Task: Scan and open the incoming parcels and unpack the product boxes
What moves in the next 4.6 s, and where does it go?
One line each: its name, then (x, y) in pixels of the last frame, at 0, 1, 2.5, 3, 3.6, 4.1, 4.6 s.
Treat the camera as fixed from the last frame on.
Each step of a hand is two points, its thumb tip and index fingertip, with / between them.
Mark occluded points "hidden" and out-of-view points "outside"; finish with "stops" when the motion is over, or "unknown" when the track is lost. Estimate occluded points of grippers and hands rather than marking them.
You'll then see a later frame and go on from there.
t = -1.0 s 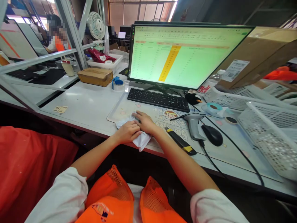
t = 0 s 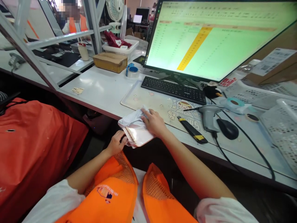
white plastic mailer: (134, 124) (133, 156) hidden hidden (122, 159) (131, 179) (130, 169)
cream beauty product box: (138, 134) hidden hidden hidden (138, 176) (140, 197) (134, 183)
right hand: (142, 117)/(141, 109) (159, 155)/(155, 162) unknown

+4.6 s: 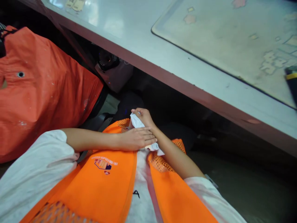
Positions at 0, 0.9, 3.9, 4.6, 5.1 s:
white plastic mailer: (145, 133) (157, 143) (191, 144) hidden hidden
cream beauty product box: (147, 149) (139, 129) (163, 143) (161, 93) (223, 67)
left hand: (148, 144)/(156, 142) (152, 151)/(164, 150) (164, 143)/(159, 136) (145, 92)/(141, 92) (194, 53)/(210, 43)
right hand: (130, 109)/(134, 117) (143, 119)/(149, 124) (195, 161)/(188, 166) unknown

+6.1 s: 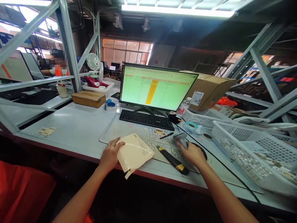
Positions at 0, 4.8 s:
gray barcode scanner: (182, 141) (166, 126)
left hand: (117, 151)/(124, 144) (110, 132)/(112, 132)
right hand: (178, 144)/(183, 148) (165, 135)/(167, 136)

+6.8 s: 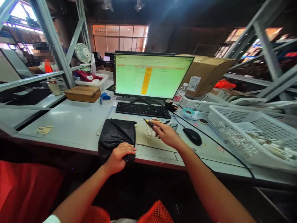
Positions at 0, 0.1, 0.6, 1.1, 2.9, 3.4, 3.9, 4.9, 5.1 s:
black and yellow utility knife: (152, 126) (125, 124) (158, 129) (169, 151) stops
gray barcode scanner: (174, 128) (174, 128) (174, 128) (174, 128) (174, 128) (174, 128) (174, 128) (172, 131) (170, 141)
black plastic mailer: (117, 139) (116, 141) (118, 142) (120, 146) hidden hidden hidden hidden hidden
white product box: hidden hidden hidden hidden hidden (112, 160) (123, 124) (131, 122) (128, 122)
left hand: (127, 156)/(135, 156) (129, 157)/(134, 157) (128, 167)/(136, 158) (121, 134)/(120, 135) unknown
right hand: (152, 127)/(147, 123) (127, 125)/(121, 122) (157, 132)/(152, 131) (125, 122)/(123, 118) unknown

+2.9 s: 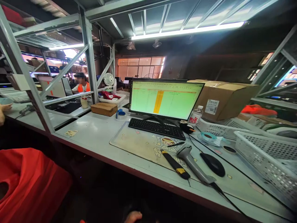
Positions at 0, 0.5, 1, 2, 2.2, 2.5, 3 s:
gray barcode scanner: (192, 162) (192, 162) (192, 162) (185, 151) (179, 157) (168, 154) (190, 153)
white product box: hidden (121, 165) (135, 135) (143, 136) (139, 135) stops

